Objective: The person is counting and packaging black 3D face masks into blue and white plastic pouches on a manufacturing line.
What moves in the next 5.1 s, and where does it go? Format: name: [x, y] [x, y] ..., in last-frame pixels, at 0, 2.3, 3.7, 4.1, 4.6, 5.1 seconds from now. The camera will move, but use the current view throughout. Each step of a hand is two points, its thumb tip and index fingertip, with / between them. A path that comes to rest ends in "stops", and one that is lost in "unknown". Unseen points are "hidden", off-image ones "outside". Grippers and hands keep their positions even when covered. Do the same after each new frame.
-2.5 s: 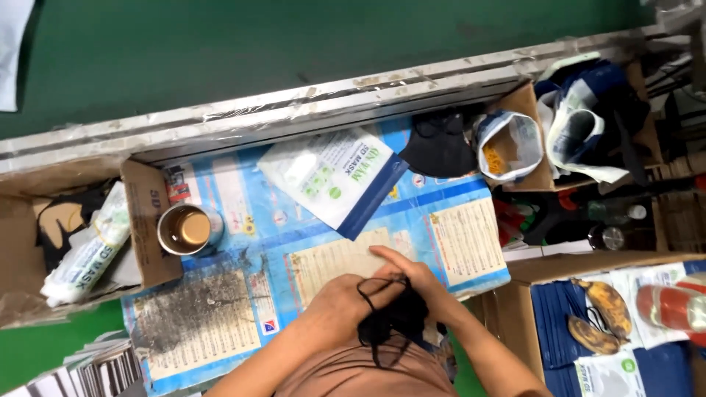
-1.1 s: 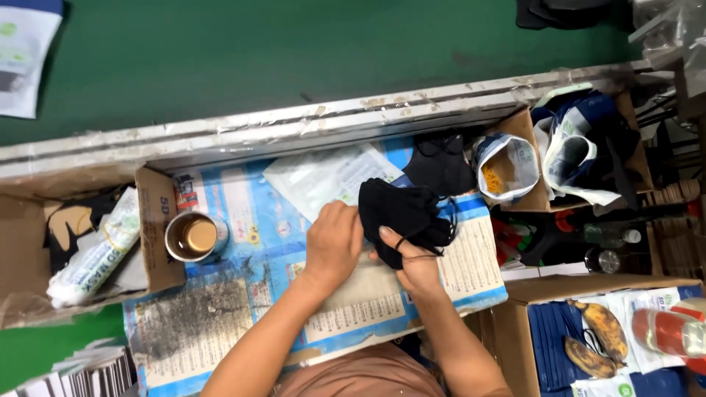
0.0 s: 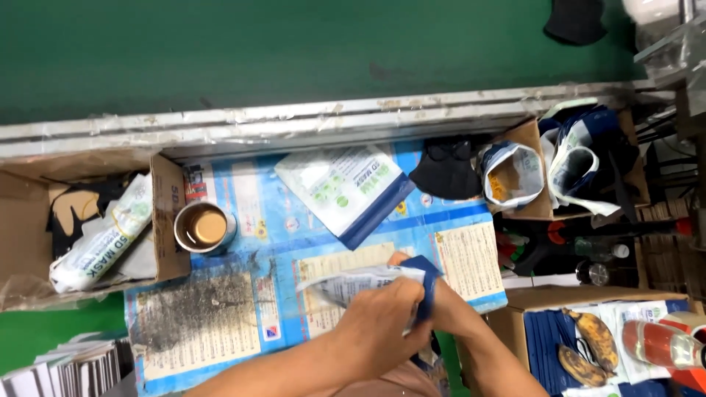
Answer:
blue and white pouch: [375, 287] [130, 54] hidden hidden hidden hidden
stack of black masks: [576, 20] [576, 20] [576, 20] [576, 20] [576, 20] [473, 1]
left hand: [421, 324]/[415, 291] [182, 118]/[184, 110] [357, 253]/[371, 209] [347, 240]/[322, 196] [325, 222]/[297, 188] [327, 223]/[297, 192]
right hand: [392, 285]/[387, 271] [487, 203]/[481, 198] [404, 68]/[429, 38] [402, 70]/[428, 35] [431, 50]/outside [481, 33]/outside

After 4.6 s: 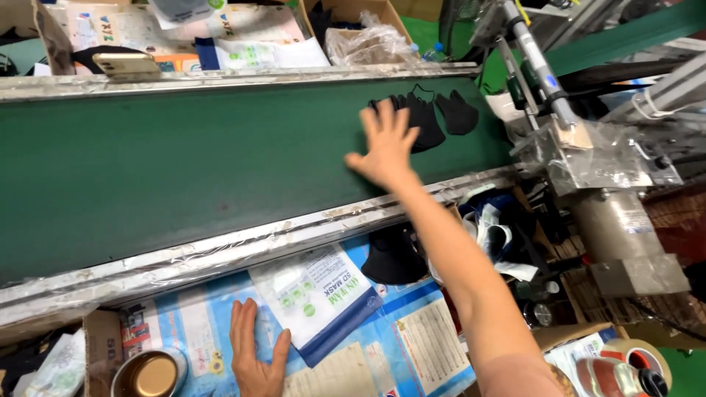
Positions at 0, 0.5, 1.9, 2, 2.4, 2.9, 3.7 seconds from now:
stack of black masks: [417, 121] [374, 125] outside outside outside [392, 323] [363, 342]
blue and white pouch: [318, 300] [318, 300] [318, 300] [318, 300] [318, 300] [318, 300] [310, 314]
left hand: [286, 334]/[252, 306] [288, 334]/[252, 309] outside/[321, 377] outside/[304, 371] outside [316, 335]/[317, 329] [323, 329]/[319, 331]
right hand: [350, 160]/[368, 111] [385, 145]/[379, 121] outside/[323, 375] outside/[335, 387] outside/[329, 384] [374, 338]/[366, 324] [348, 357]/[346, 356]

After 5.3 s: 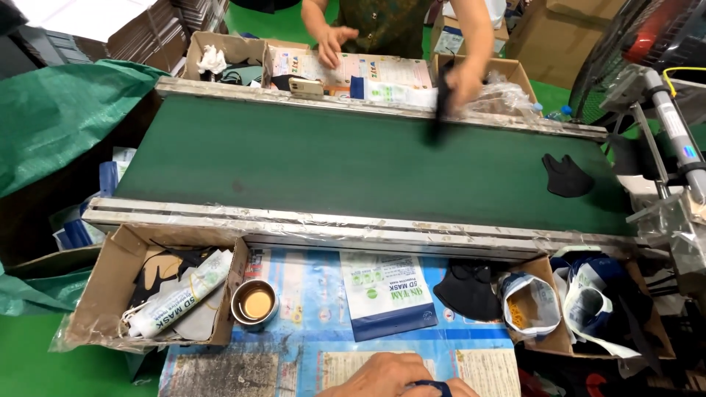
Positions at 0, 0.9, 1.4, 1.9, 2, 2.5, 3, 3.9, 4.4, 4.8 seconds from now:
blue and white pouch: [425, 388] [400, 376] [376, 351] [124, 138] [124, 138] [124, 138] hidden hidden hidden hidden
left hand: [435, 392]/[422, 389] [431, 387]/[420, 375] [395, 310]/[386, 296] [363, 312]/[353, 294] [382, 329]/[369, 287] [385, 353]/[382, 315] [384, 347]/[366, 302] [365, 323]/[344, 292] [358, 321]/[338, 293] [354, 320]/[339, 297]

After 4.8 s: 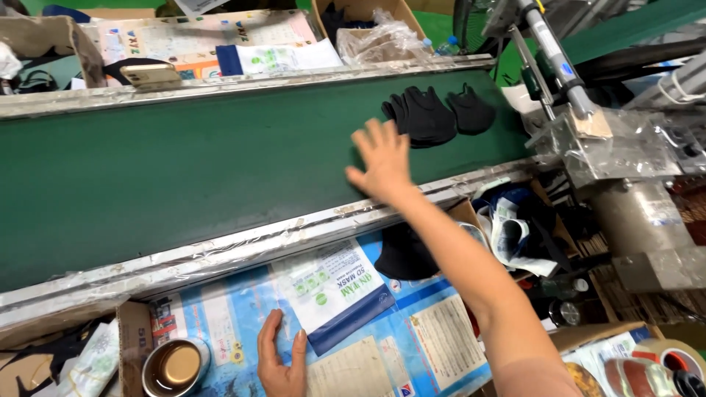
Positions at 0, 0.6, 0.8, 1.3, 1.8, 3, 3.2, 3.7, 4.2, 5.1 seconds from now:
stack of black masks: [421, 117] [365, 137] [337, 328] outside outside [409, 327] [406, 331] [385, 338] [395, 394] hidden
blue and white pouch: [334, 294] [334, 294] [334, 294] [334, 294] [334, 294] [334, 294] [329, 293] [342, 307] [341, 357] outside
left hand: [301, 333]/[276, 315] [305, 336]/[278, 318] [295, 371]/[289, 327] outside/[331, 374] outside/[338, 394] [335, 328]/[337, 323] [337, 328]/[335, 323] [341, 327]/[339, 328] [380, 395]/[369, 378] [390, 395]/[389, 383]
right hand: [353, 172]/[362, 133] [380, 160]/[380, 143] [363, 336]/[355, 296] outside/[352, 373] outside/[368, 364] [392, 337]/[383, 326] [387, 347]/[380, 334] [374, 354]/[370, 337] [381, 384]/[373, 372] [411, 386]/[399, 353]

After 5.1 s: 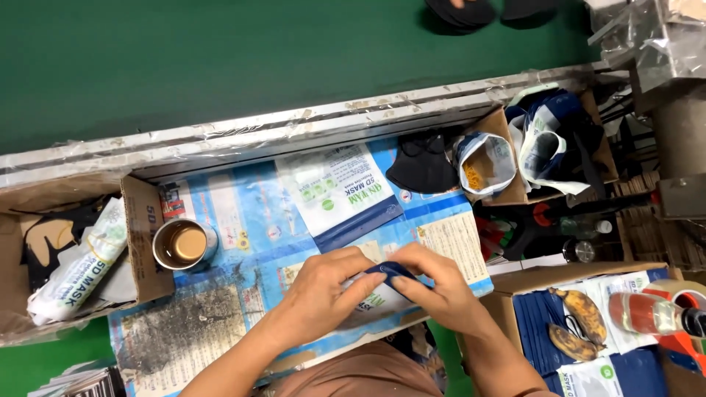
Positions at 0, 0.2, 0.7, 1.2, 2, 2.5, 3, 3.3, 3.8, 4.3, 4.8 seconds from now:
blue and white pouch: [373, 296] [379, 298] [379, 293] [350, 301] outside outside hidden hidden hidden hidden hidden
left hand: [380, 282]/[382, 274] [379, 283]/[381, 276] [368, 264]/[360, 261] [363, 267]/[356, 257] [293, 216]/[296, 210] [352, 251]/[342, 218] [346, 251]/[344, 217] [358, 259]/[336, 219] [341, 249]/[313, 214] [336, 247]/[310, 214] [335, 244]/[310, 215]
right hand: [404, 279]/[396, 249] [389, 284]/[387, 279] [397, 292]/[397, 291] [414, 288]/[412, 282] [423, 202]/[420, 194] [359, 71]/[380, 39] [372, 72]/[389, 37] [372, 72]/[388, 39] [374, 72]/[389, 41] stops

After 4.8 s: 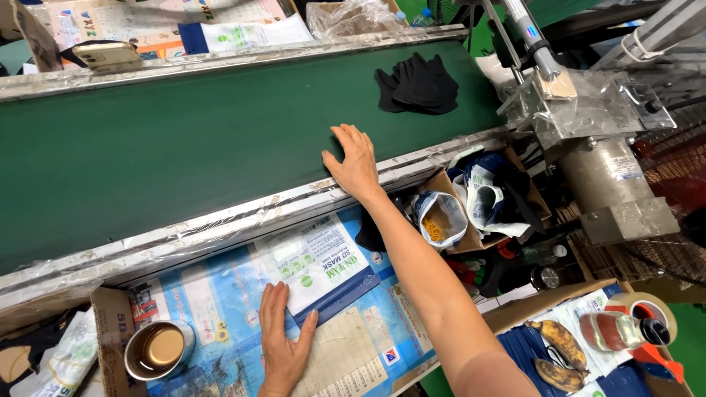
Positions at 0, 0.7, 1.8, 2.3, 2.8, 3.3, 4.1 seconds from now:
stack of black masks: [417, 85] [378, 82] [359, 364] [337, 396] outside [385, 292] [371, 308]
left hand: [313, 314]/[285, 289] [302, 311]/[278, 289] [297, 386]/[295, 336] [323, 383]/[325, 356] outside/[354, 368] [318, 311]/[319, 307] [322, 313]/[320, 304]
right hand: [325, 154]/[334, 128] [372, 113]/[380, 87] [370, 376]/[350, 345] [346, 372]/[334, 341] [358, 380]/[333, 355] [374, 310]/[366, 306] [351, 323]/[352, 312]

